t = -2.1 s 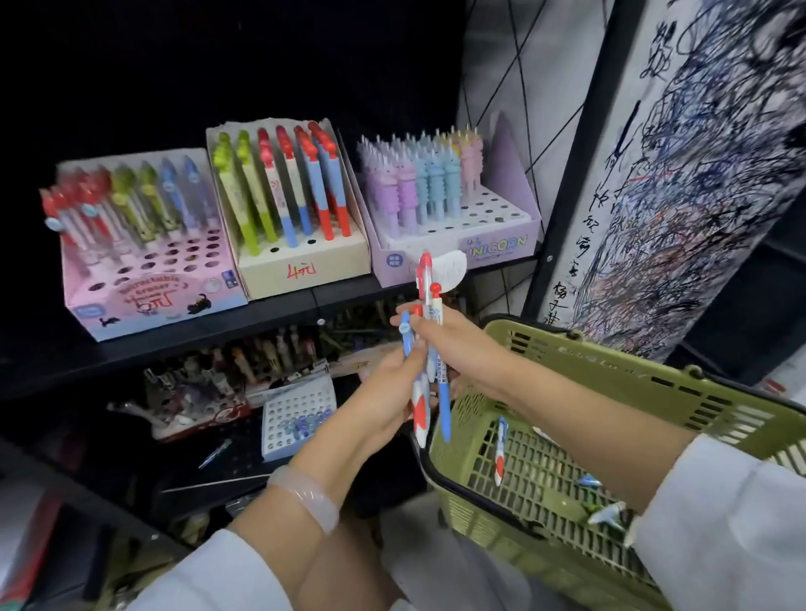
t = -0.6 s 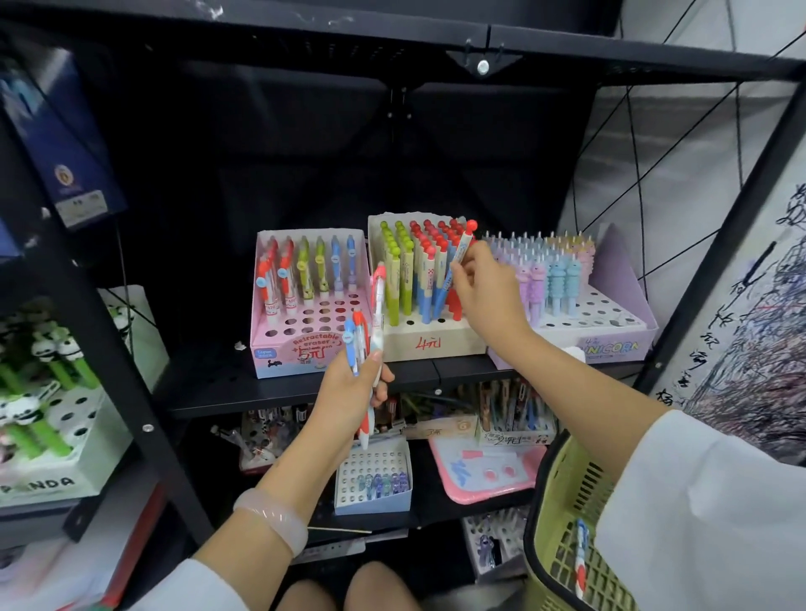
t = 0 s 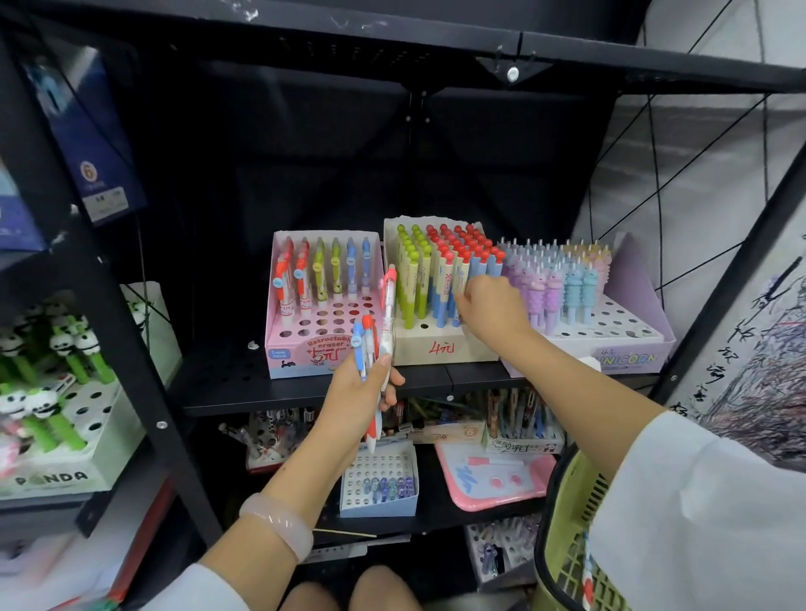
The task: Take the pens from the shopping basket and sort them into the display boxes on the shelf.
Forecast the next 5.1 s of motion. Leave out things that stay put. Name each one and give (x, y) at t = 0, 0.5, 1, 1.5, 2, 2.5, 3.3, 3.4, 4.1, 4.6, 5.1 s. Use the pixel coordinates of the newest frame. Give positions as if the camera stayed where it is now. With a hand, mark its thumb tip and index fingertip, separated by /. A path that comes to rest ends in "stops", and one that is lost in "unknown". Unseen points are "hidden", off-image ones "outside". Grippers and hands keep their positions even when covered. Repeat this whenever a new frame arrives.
pink pen display box: (324, 314) (324, 314) (324, 314) (324, 314) (324, 314) (324, 314) (324, 314) (324, 314) (335, 311) (297, 320) (293, 317)
white pen with pink top: (388, 312) (367, 313) (306, 280) (297, 297) hidden hidden (288, 280) stops
white pen with red top: (370, 357) (349, 354) (259, 353) (262, 356) (278, 299) (286, 290) (279, 296) stops
blue and white pen with red grip: (364, 382) (341, 380) (246, 379) (238, 382) (240, 389) (238, 397) (282, 325) (308, 294) (363, 260) (341, 264) (336, 275)
left hand: (384, 352)/(396, 355) (360, 348)/(369, 349) (259, 340)/(274, 342) (256, 345)/(276, 356) (254, 345)/(274, 350) (248, 365)/(251, 367) (290, 336)/(289, 327) (283, 332)/(273, 316) (268, 328)/(261, 304) (222, 342)/(215, 325) (244, 322)/(240, 276)
right hand: (464, 291)/(474, 310) (352, 270)/(374, 283) (305, 245)/(314, 245) (296, 278)/(310, 285) (283, 255)/(282, 254) (276, 259)/(289, 254) (281, 300)/(275, 294) (318, 257)/(312, 252) (371, 229)/(377, 222) (347, 233)/(353, 226) (335, 260)/(343, 256)

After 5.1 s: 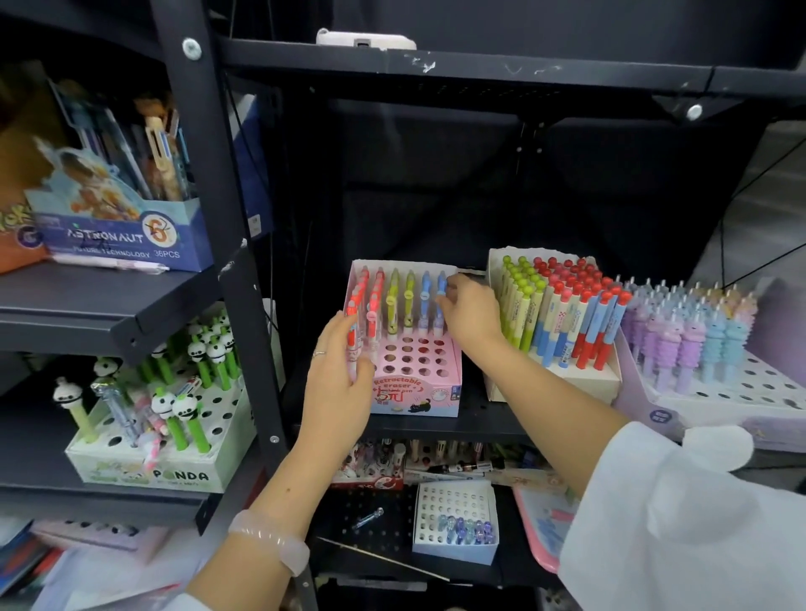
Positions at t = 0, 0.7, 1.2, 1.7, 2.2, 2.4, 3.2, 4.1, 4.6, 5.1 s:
blue and white pen with red grip: (440, 306) (473, 322) hidden hidden hidden hidden hidden hidden hidden hidden
green and white retractable pen: hidden hidden hidden hidden hidden hidden outside (715, 439) (561, 417) (550, 368)
green and white retractable pen: hidden hidden hidden hidden hidden hidden outside (598, 423) (526, 357) (509, 365)
blue and white pen with red grip: hidden hidden hidden hidden hidden hidden outside (571, 428) (493, 349) (470, 352)
left hand: (361, 350)/(361, 305) (694, 561)/(715, 545) outside outside outside outside outside (615, 452)/(619, 463) (542, 377)/(546, 371) (522, 395)/(525, 389)
right hand: (440, 291)/(446, 286) (721, 561)/(702, 559) outside outside outside outside outside (738, 409)/(728, 423) (571, 434)/(552, 382) (550, 346)/(540, 330)

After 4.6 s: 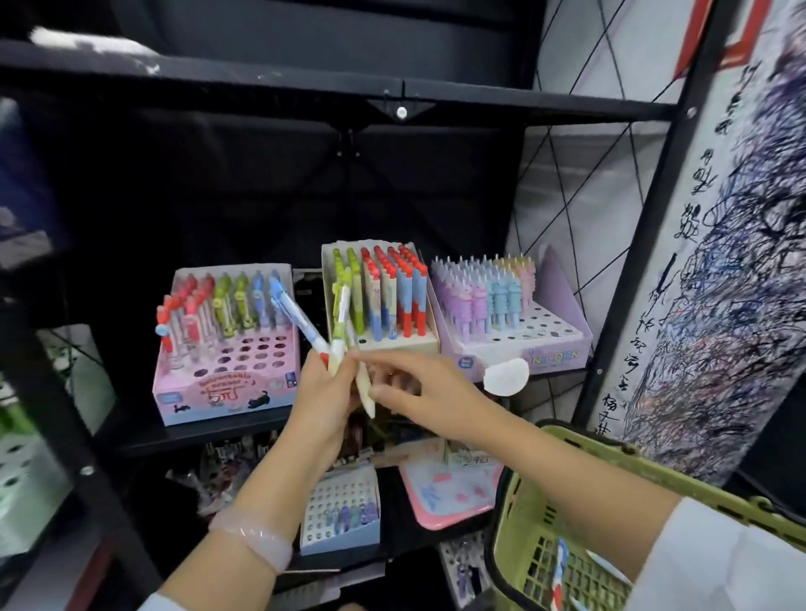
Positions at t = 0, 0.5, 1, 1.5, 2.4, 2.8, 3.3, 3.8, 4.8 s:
green and white retractable pen: (358, 372) (353, 334) (316, 285) (245, 308) hidden hidden hidden hidden hidden
green and white retractable pen: (340, 330) (319, 338) (257, 343) (181, 351) (220, 288) (222, 321) (215, 316) (207, 312) hidden
blue and white pen with red grip: (306, 328) (276, 332) (214, 340) (137, 352) (134, 349) (151, 354) (189, 340) (256, 295) (271, 315)
left hand: (353, 345)/(358, 339) (331, 362)/(334, 357) (265, 367)/(259, 377) (195, 372)/(198, 375) (152, 370)/(172, 389) (163, 378)/(175, 392) (204, 366)/(202, 372) (194, 380)/(193, 346) (468, 462)/(479, 447)
right hand: (364, 383)/(351, 344) (348, 315)/(341, 303) (332, 246)/(330, 244) (241, 282)/(252, 285) (225, 247)/(228, 259) (208, 300)/(227, 312) (182, 299)/(192, 309) (250, 265)/(259, 268) (480, 412)/(473, 418)

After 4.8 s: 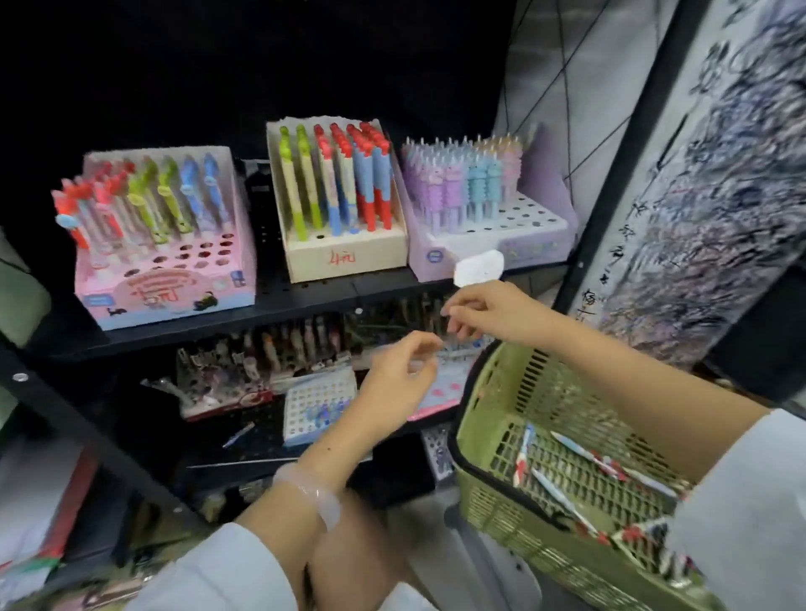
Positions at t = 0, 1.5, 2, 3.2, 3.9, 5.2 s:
white pen with red top: hidden hidden hidden (362, 334) (275, 310) (125, 233)
blue and cream pen with pink ball top: hidden outside (604, 565) (320, 299) (217, 263) (23, 276)
green and white retractable pen: hidden hidden hidden (365, 368) (209, 306) (51, 378)
left hand: (435, 357)/(447, 343) (544, 438)/(544, 436) (541, 433)/(543, 433) (355, 303)/(363, 311) (235, 284)/(235, 311) (53, 288)/(67, 292)
right hand: (450, 309)/(443, 315) (604, 602)/(593, 583) (579, 543)/(580, 554) (348, 350)/(345, 378) (273, 312)/(284, 300) (100, 217)/(121, 206)

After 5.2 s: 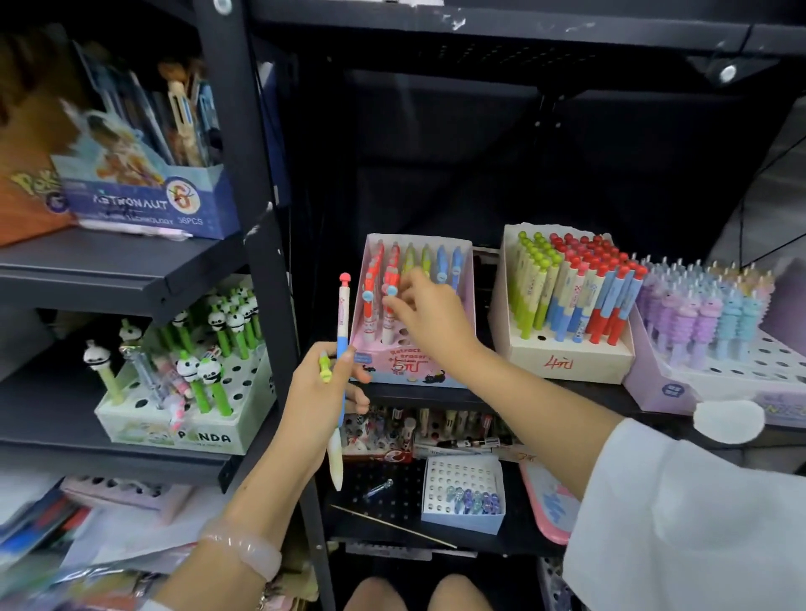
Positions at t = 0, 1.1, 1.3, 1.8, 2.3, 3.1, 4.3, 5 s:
blue and cream pen with pink ball top: (343, 338) (588, 288) (562, 296) (553, 298) stops
green and white retractable pen: (331, 422) (488, 407) (491, 394) (484, 387) (520, 302) (426, 288) hidden hidden
left hand: (348, 347)/(357, 353) (502, 366)/(505, 364) (503, 347)/(514, 344) (481, 354)/(488, 332) (481, 339)/(495, 314) (414, 344)/(429, 320) outside outside
right hand: (385, 293)/(396, 285) (594, 267)/(601, 274) (562, 278)/(570, 290) (511, 324)/(502, 337) (532, 259)/(537, 272) (426, 302)/(435, 305) outside outside

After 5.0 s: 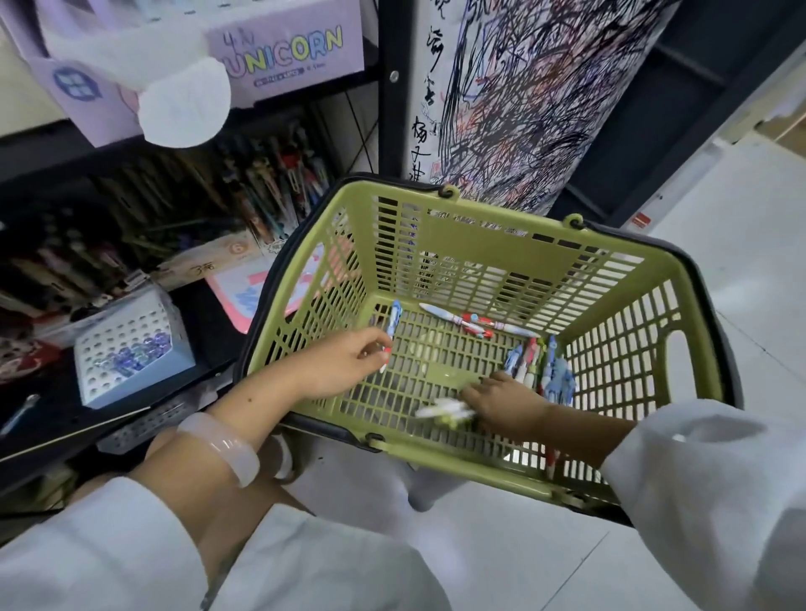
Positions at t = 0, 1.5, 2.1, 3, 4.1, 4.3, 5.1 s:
green and white retractable pen: hidden (184, 242) outside outside hidden hidden hidden
green and white retractable pen: hidden (146, 169) outside hidden outside outside outside
blue and white pen with red grip: hidden (126, 258) outside outside outside outside outside
pink unicorn pen with yellow end: hidden (163, 271) outside outside outside outside outside
left hand: (392, 349)/(400, 339) (174, 243)/(197, 232) outside outside outside outside outside
right hand: (468, 406)/(458, 391) (113, 185)/(101, 227) outside outside outside unknown

